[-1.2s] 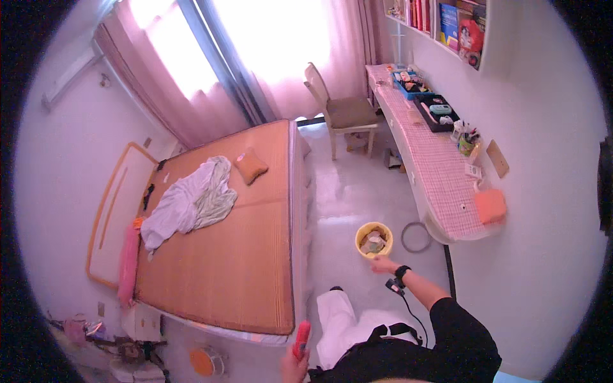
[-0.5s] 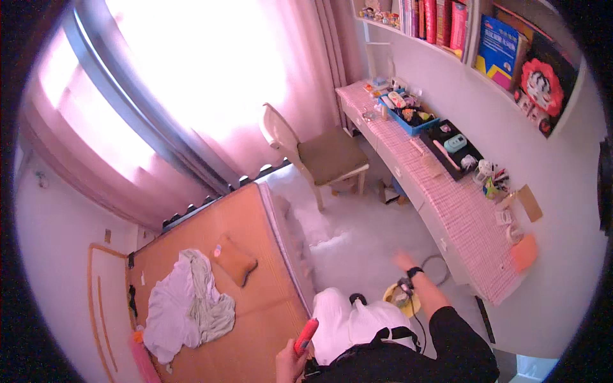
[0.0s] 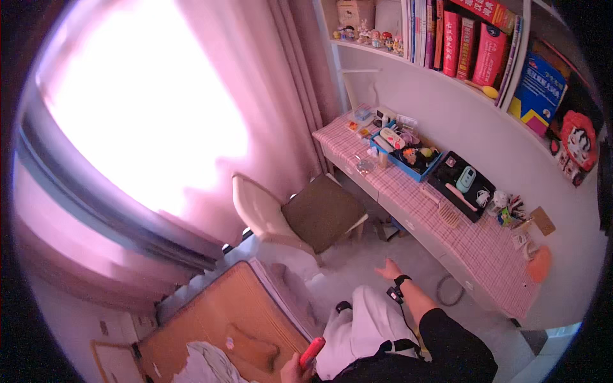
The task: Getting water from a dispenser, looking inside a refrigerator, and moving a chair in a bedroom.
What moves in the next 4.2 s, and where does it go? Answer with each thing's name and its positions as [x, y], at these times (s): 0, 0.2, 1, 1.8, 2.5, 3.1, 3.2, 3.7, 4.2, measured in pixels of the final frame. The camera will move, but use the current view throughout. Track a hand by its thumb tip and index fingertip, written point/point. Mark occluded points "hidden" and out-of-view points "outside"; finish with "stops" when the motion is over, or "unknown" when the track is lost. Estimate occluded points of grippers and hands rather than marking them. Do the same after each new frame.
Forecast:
olive brown seat cushion: [323, 212] [323, 212] [319, 206] [350, 232] outside outside hidden hidden hidden
red handheld device: [311, 353] [302, 330] hidden [281, 282] [419, 351] [498, 381] [510, 379] [543, 359] hidden
left hand: [301, 361]/[307, 353] [288, 329]/[300, 329] [280, 278]/[291, 287] [277, 280]/[282, 282] [411, 345]/[419, 340] [497, 376]/[501, 372] [508, 375]/[512, 372] [541, 361]/[543, 356] unknown
right hand: [373, 270]/[385, 259] [366, 249]/[380, 240] [348, 222]/[366, 213] [365, 272]/[370, 267] outside outside unknown

